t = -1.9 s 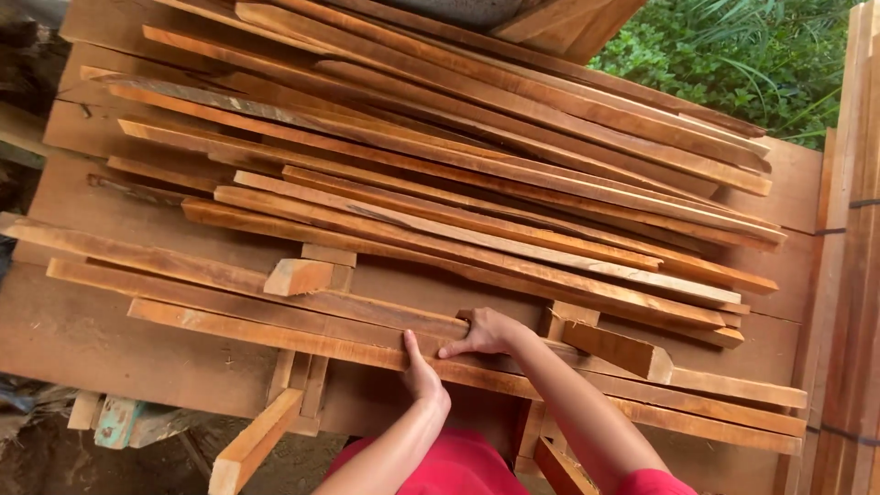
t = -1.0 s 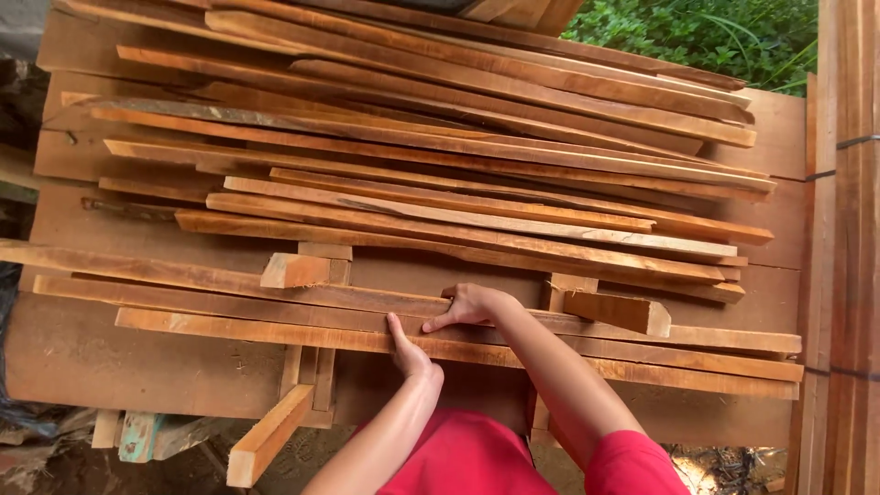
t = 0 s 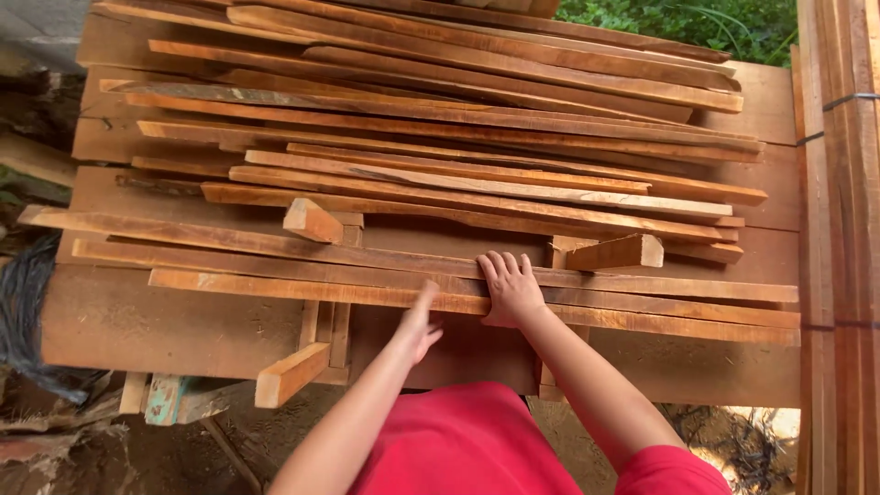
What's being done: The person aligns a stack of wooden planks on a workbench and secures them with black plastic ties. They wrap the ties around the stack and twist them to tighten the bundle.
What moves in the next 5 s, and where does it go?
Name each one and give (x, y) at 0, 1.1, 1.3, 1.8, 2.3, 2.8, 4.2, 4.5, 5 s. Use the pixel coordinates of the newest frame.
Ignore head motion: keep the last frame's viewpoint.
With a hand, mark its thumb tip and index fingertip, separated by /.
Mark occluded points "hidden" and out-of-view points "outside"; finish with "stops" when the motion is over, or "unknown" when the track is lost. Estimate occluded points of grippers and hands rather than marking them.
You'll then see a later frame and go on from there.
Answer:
stack of wooden planks: (437, 283) (436, 277) (430, 273) (439, 270) (447, 271) (430, 274) (422, 290) (425, 299) (427, 292)
left hand: (432, 276)/(429, 294) (429, 315)/(430, 250) (402, 313)/(400, 248) (407, 311)/(405, 246) (410, 308)/(405, 242) (451, 321)/(438, 318) (444, 314)/(438, 323) (431, 328)/(431, 263) (424, 326)/(430, 264)
right hand: (487, 326)/(483, 255) (472, 320)/(491, 257) (474, 320)/(493, 256) (477, 318)/(496, 253) (481, 311)/(496, 245) (438, 267)/(476, 261) (430, 303)/(444, 241) (466, 332)/(465, 265) (465, 335)/(464, 268)

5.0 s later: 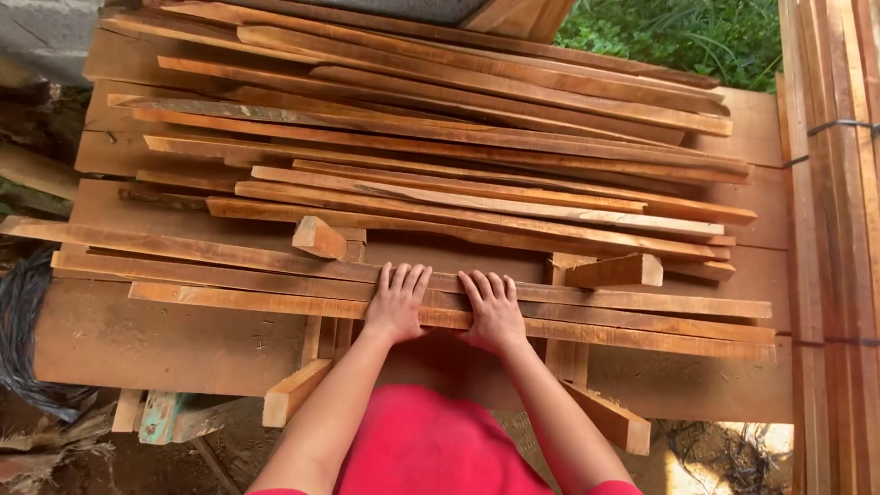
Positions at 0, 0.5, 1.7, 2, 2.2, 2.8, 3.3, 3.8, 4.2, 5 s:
stack of wooden planks: (421, 297) (434, 275) (481, 261) (481, 261) (481, 261) (481, 261) (481, 261) (462, 267) (455, 268) (494, 298)
black plastic tie: hidden hidden hidden hidden (70, 310) (125, 252) (288, 250) (307, 273) (319, 268) (317, 250)
left hand: (420, 330)/(427, 268) (438, 308)/(431, 267) (58, 327)/(61, 323) (72, 322)/(70, 323) (72, 314)/(67, 315) (129, 316)/(134, 314) (215, 291)/(216, 286) (309, 289)/(278, 263) (312, 283)/(281, 258) (283, 298)/(308, 286)
right hand: (461, 340)/(461, 273) (440, 312)/(434, 266) (101, 312)/(115, 300) (86, 317)/(94, 310) (75, 308)/(90, 297) (104, 250)/(114, 249) (245, 226)/(254, 225) (300, 271)/(306, 268) (310, 270)/(315, 267) (288, 226)/(277, 233)

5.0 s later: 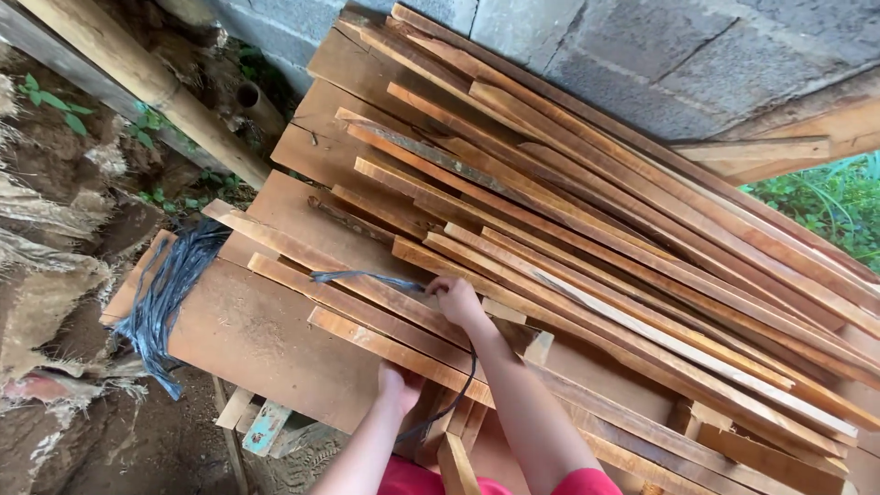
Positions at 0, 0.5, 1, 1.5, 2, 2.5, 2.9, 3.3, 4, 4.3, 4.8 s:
stack of wooden planks: (564, 410) (572, 415) (565, 401) (554, 401) (563, 400) (560, 408) (562, 405) (558, 400) (560, 394) stops
black plastic tie: (462, 330) (470, 351) (434, 373) (446, 394) (461, 385) (444, 344) (442, 341) (466, 325) (462, 338) stops
left hand: (391, 350)/(418, 346) (393, 353)/(410, 345) (400, 363)/(413, 357) (409, 387)/(412, 383) (450, 423)/(453, 410) (453, 365)/(465, 349) (461, 348)/(470, 355) (467, 377)/(474, 374) (487, 306)/(474, 306) (465, 323)/(463, 323) (459, 322)/(458, 321)
right hand: (441, 294)/(428, 295) (422, 286)/(429, 292) (468, 347)/(456, 329) (485, 381)/(478, 353) (478, 338)/(475, 335) (450, 359)/(444, 345) (467, 343)/(459, 331) (463, 323)/(460, 319) (473, 321)/(464, 325) (474, 305)/(464, 312) (476, 324)/(471, 313)

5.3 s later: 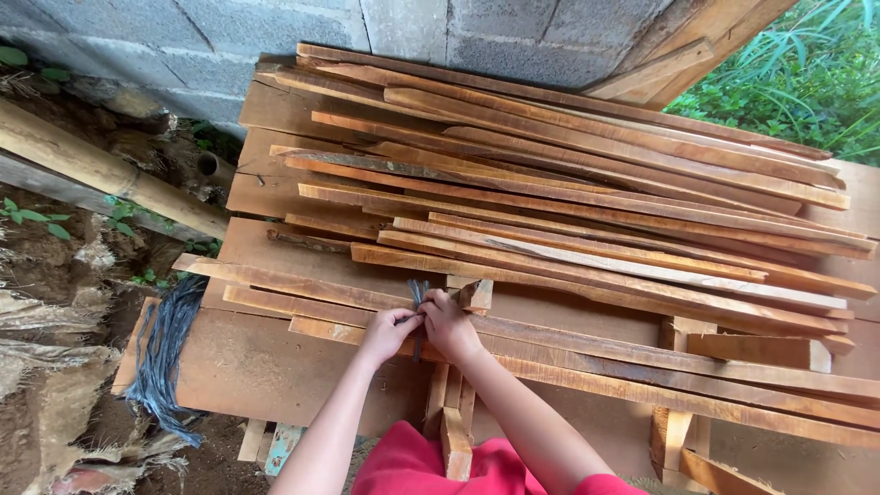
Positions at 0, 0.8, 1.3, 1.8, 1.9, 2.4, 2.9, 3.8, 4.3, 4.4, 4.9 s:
black plastic tie: (418, 326) (418, 322) (415, 327) (412, 319) (411, 320) (414, 318) (416, 304) (421, 314) (414, 321) (414, 323) (419, 307)
left hand: (420, 320)/(421, 319) (416, 317)/(419, 315) (413, 318)/(415, 323) (406, 326)/(413, 348) (406, 330)/(417, 350) (392, 291)/(394, 306) (412, 311)/(410, 331) (416, 319)/(416, 338) (393, 343)/(387, 370) (416, 361)/(406, 383) (406, 303)/(403, 318)
right hand: (426, 311)/(419, 311) (433, 325)/(429, 321) (420, 304)/(419, 306) (422, 270)/(425, 279) (422, 272)/(426, 281) (427, 283)/(432, 284) (426, 272)/(418, 281) (429, 290)/(430, 293) (424, 276)/(423, 286) (424, 275)/(423, 285) (427, 285)/(429, 287)

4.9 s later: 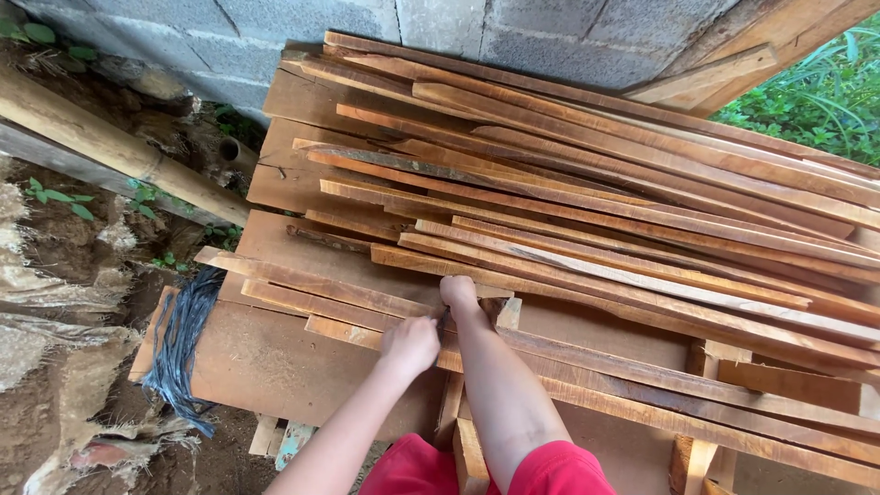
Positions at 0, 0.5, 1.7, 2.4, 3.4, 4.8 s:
left hand: (434, 323)/(428, 337) (441, 338)/(449, 350) (437, 336)/(451, 360) (442, 315)/(451, 324) (445, 320)/(450, 330) (406, 317)/(419, 319)

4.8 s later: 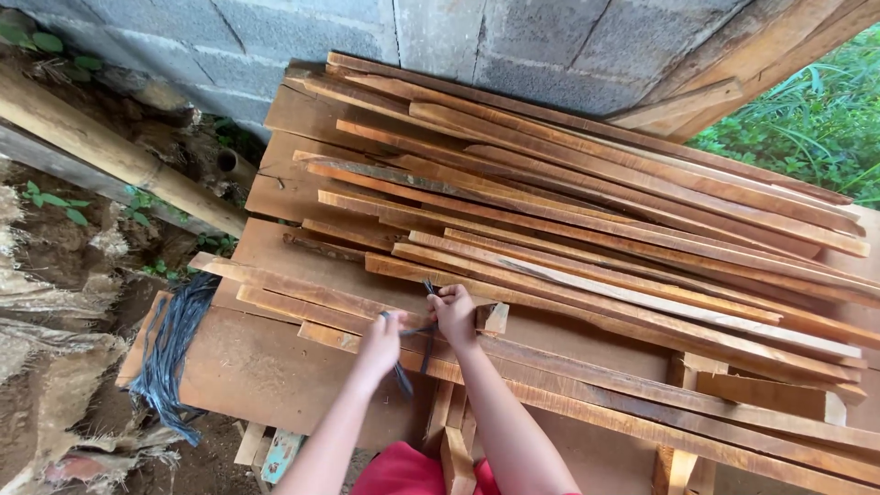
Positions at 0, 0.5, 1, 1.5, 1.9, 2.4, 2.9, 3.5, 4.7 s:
black plastic tie: (428, 330) (427, 313) (427, 309) (426, 311) (423, 312) (430, 318) (428, 314) (429, 312) (421, 321)
left hand: (395, 315)/(408, 319) (426, 226)/(435, 255) (415, 312)/(421, 308) (422, 313)/(422, 311) (420, 317)/(419, 313) (423, 315)/(422, 315) (424, 310)/(417, 310) (429, 311)/(431, 316) (429, 279)/(430, 296)
right hand: (432, 295)/(440, 293) (423, 309)/(420, 313) (429, 296)/(425, 312) (427, 301)/(427, 305) (431, 319)/(422, 309) (437, 322)/(433, 322) (432, 320)/(437, 310) (434, 319)/(433, 313) (429, 338)/(437, 348)

